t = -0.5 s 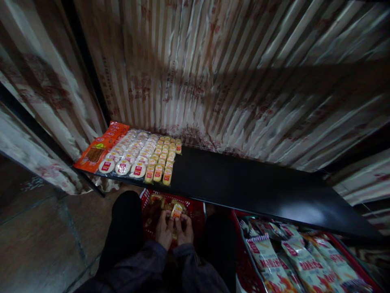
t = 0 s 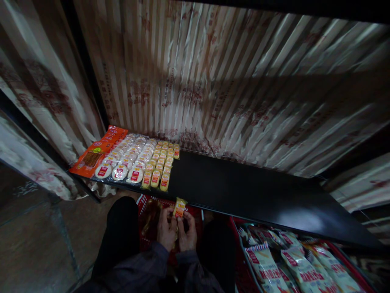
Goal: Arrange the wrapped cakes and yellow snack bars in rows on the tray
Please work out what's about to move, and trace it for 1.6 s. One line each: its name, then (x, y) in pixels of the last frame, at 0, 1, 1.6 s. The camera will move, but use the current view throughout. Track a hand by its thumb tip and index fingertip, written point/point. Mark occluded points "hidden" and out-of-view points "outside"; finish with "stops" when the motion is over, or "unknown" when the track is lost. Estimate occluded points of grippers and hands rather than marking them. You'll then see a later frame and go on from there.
yellow wrapped snack bar: (180, 208) (188, 184) (185, 171)
left hand: (173, 216)/(174, 213) (183, 195)/(183, 186) (185, 181)/(183, 175)
right hand: (179, 216)/(182, 212) (186, 191)/(189, 187) (184, 177)/(188, 172)

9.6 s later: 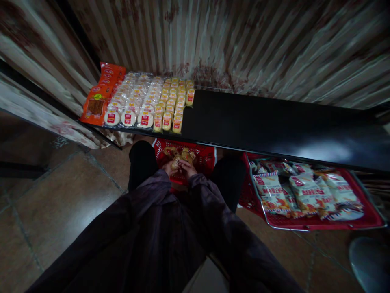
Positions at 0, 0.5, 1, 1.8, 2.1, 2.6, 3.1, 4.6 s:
yellow wrapped snack bar: hidden (181, 157) (187, 156) (197, 135) (199, 127) (196, 117) (195, 109) (190, 104)
left hand: (176, 159)/(177, 160) (179, 163)/(177, 161) (181, 162)/(182, 157) (190, 143)/(193, 139) (195, 139)/(197, 130) (197, 128)/(195, 121) (198, 119)/(196, 114) (197, 110)/(194, 105)

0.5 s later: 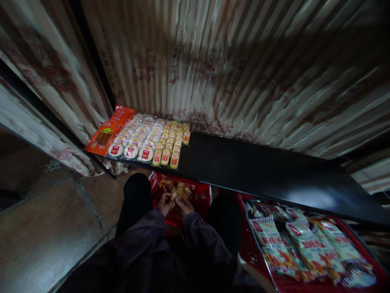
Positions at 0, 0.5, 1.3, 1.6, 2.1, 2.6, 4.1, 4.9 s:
yellow wrapped snack bar: (175, 194) (181, 194) (192, 171) (194, 163) (192, 153) (190, 145) (186, 141) (185, 143)
left hand: (173, 201)/(171, 198) (175, 200)/(176, 194) (185, 181)/(188, 176) (189, 177)/(191, 169) (192, 166)/(190, 159) (192, 158)/(190, 153) (192, 150)/(189, 145) (174, 199)/(177, 198)

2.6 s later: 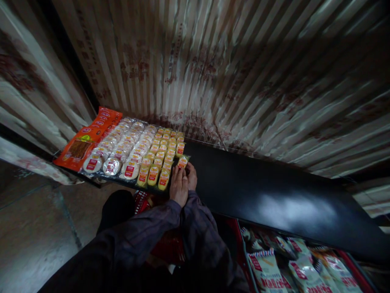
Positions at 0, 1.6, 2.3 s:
yellow wrapped snack bar: (182, 163) (178, 156) (176, 159)
left hand: (184, 177)/(183, 169) (184, 167)/(182, 159) (160, 224)/(165, 222)
right hand: (183, 169)/(185, 163) (182, 162)/(182, 155) (167, 224)/(165, 215)

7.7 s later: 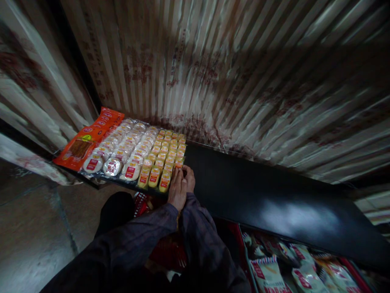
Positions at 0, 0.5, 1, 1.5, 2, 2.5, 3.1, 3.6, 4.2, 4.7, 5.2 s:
left hand: (184, 179)/(182, 170) (183, 181)/(181, 170) (186, 171)/(189, 156) (181, 161)/(182, 150) (176, 160)/(178, 149) (167, 187)/(166, 170) (167, 183)/(167, 167) (168, 180)/(167, 164) (170, 180)/(167, 164) (168, 181)/(165, 165) (167, 180)/(166, 164)
right hand: (180, 171)/(181, 167) (183, 167)/(184, 160) (193, 150)/(190, 147) (191, 145)/(188, 143) (197, 152)/(194, 148) (186, 162)/(188, 156) (180, 158)/(185, 154) (184, 151)/(187, 147) (188, 147)/(188, 143) (189, 157)/(191, 153) (180, 157)/(184, 153)

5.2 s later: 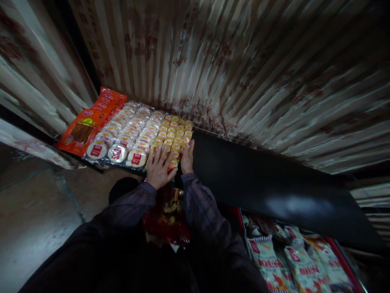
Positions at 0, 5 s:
left hand: (175, 168)/(174, 152) (166, 207)/(169, 210)
right hand: (189, 145)/(192, 140) (170, 211)/(171, 206)

